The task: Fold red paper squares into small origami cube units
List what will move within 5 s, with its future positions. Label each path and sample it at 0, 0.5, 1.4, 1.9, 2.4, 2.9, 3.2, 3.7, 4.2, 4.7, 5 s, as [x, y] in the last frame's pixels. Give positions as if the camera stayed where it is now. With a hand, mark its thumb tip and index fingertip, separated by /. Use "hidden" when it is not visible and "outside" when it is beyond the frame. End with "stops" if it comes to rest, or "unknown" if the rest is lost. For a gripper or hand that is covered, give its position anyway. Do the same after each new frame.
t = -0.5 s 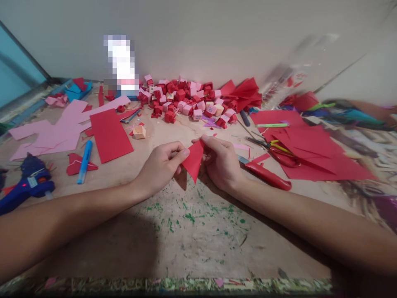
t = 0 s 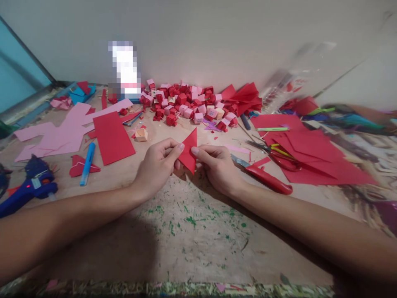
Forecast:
small red paper square: [189, 152] [186, 146] [182, 139] [181, 140] [185, 140] [181, 141] [189, 145] [191, 148] [190, 147] [186, 152] [187, 151]
left hand: [184, 144]/[182, 157] [180, 140]/[179, 153] [177, 134]/[174, 150] [174, 133]/[173, 149] [181, 135]/[178, 149] [190, 140]/[179, 153] [187, 142]/[179, 153] [188, 143]/[183, 139] [186, 142]/[184, 140] [177, 135]/[181, 140] [181, 145]/[175, 133]
right hand: [189, 147]/[192, 162] [184, 152]/[184, 163] [182, 152]/[181, 163] [184, 150]/[183, 157] [189, 147]/[193, 141] [179, 159]/[178, 138] [193, 145]/[192, 150] [194, 145]/[190, 147] [194, 148]/[188, 144] [195, 152]/[187, 143] [202, 158]/[190, 147]

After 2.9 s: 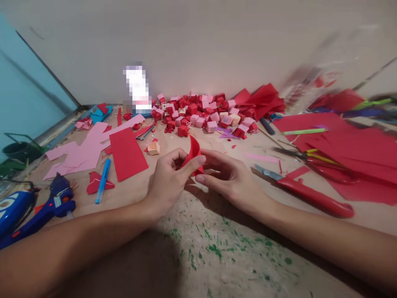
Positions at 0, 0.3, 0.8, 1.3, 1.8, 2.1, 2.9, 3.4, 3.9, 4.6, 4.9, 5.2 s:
small red paper square: [194, 156] [204, 160] [206, 163] [205, 161] [201, 167] [202, 167] [204, 166] [203, 166] [203, 166] [201, 168] [197, 165] [196, 164]
left hand: [204, 155]/[193, 169] [202, 157]/[193, 168] [203, 158]/[197, 153] [201, 157]/[198, 153] [190, 150]/[195, 154] [195, 160]/[187, 147] [202, 158]/[198, 164] [200, 159]/[200, 165] [198, 156]/[196, 168] [195, 155]/[193, 169] [192, 153]/[191, 166] [191, 152]/[189, 166]
right hand: [194, 176]/[191, 152] [208, 159]/[207, 165] [210, 159]/[205, 161] [210, 163]/[203, 158] [211, 166]/[201, 158] [221, 175]/[206, 162] [201, 168]/[203, 170] [200, 173]/[202, 170] [199, 173]/[201, 171] [201, 167]/[206, 181] [199, 167]/[204, 181] [199, 168]/[202, 182]

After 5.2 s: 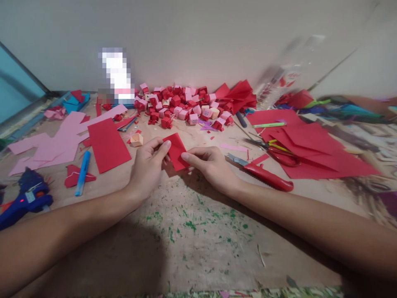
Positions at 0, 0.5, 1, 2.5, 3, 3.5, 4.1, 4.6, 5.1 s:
small red paper square: [176, 151] [179, 157] [185, 165] [187, 169] [187, 169] [183, 158] [183, 156] [185, 152] [186, 149]
left hand: [172, 141]/[170, 154] [176, 144]/[175, 156] [184, 152]/[185, 161] [187, 154]/[186, 163] [187, 154]/[186, 162] [183, 143]/[179, 155] [180, 141]/[175, 157] [181, 150]/[179, 150] [179, 148]/[180, 146]
right hand: [179, 155]/[182, 168] [177, 159]/[182, 172] [182, 153]/[191, 171] [186, 148]/[186, 166] [187, 145]/[191, 167] [185, 150]/[188, 143] [183, 154]/[177, 146] [189, 148]/[184, 143] [188, 151]/[183, 141]

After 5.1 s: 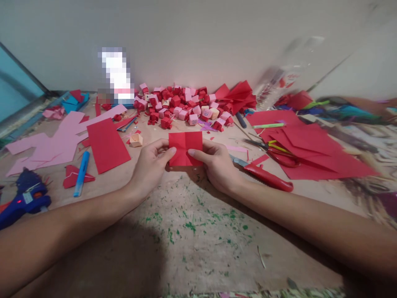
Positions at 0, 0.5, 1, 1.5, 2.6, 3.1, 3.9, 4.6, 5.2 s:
small red paper square: [185, 149] [186, 154] [182, 152] [182, 152] [188, 162] [188, 168] [187, 165] [182, 157] [181, 155]
left hand: [179, 148]/[180, 147] [181, 149]/[180, 143] [179, 146]/[176, 141] [182, 151]/[175, 135] [184, 151]/[181, 161] [186, 156]/[179, 167] [183, 152]/[180, 163] [177, 146]/[172, 160] [175, 145]/[171, 158]
right hand: [187, 151]/[183, 142] [189, 151]/[183, 146] [198, 160]/[186, 148] [183, 150]/[182, 156] [184, 149]/[187, 162] [186, 150]/[192, 164] [183, 148]/[184, 164] [179, 152]/[186, 170] [178, 153]/[190, 172]

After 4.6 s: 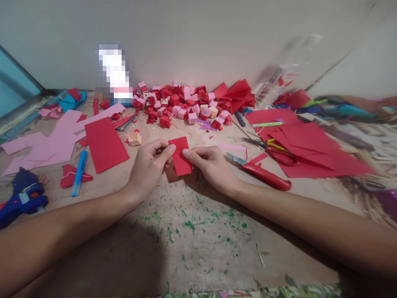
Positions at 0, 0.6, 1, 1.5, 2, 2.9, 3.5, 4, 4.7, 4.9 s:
small red paper square: [181, 156] [180, 154] [180, 154] [178, 152] [178, 149] [183, 147] [182, 151] [184, 151] stops
left hand: [175, 145]/[171, 159] [174, 144]/[170, 157] [174, 144]/[170, 157] [173, 143]/[168, 156] [172, 141]/[168, 154] [180, 146]/[177, 158] [186, 148]/[183, 153] [176, 148]/[175, 139] [183, 152]/[176, 136] [182, 152]/[178, 145]
right hand: [178, 151]/[185, 168] [177, 151]/[189, 171] [177, 152]/[180, 168] [176, 152]/[182, 175] [178, 151]/[184, 173] [185, 147]/[185, 153] [181, 150]/[177, 140] [183, 151]/[178, 143] [186, 150]/[181, 143] [185, 150]/[183, 147]

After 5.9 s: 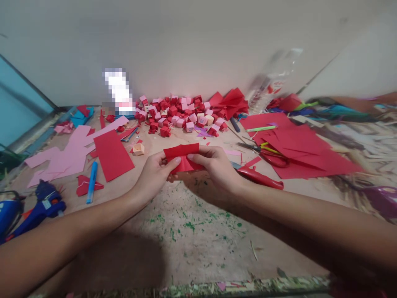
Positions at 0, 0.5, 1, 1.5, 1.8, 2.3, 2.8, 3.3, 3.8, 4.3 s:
small red paper square: [184, 157] [194, 170] [195, 194] [181, 196] [181, 195] [172, 182] [173, 184] [176, 190] [183, 201] [186, 204]
left hand: [184, 157]/[182, 155] [195, 172]/[192, 177] [198, 193]/[196, 194] [182, 188]/[180, 188] [182, 189]/[182, 185] [169, 180]/[168, 173] [173, 185]/[169, 178] [174, 187]/[172, 184] [182, 201]/[180, 197] [181, 206]/[185, 195]
right hand: [186, 156]/[180, 151] [201, 168]/[190, 163] [199, 188]/[196, 195] [186, 198]/[182, 199] [187, 198]/[187, 204] [199, 203]/[185, 189] [196, 207]/[184, 199] [196, 206]/[184, 198] [193, 211]/[190, 209] [192, 210]/[191, 210]

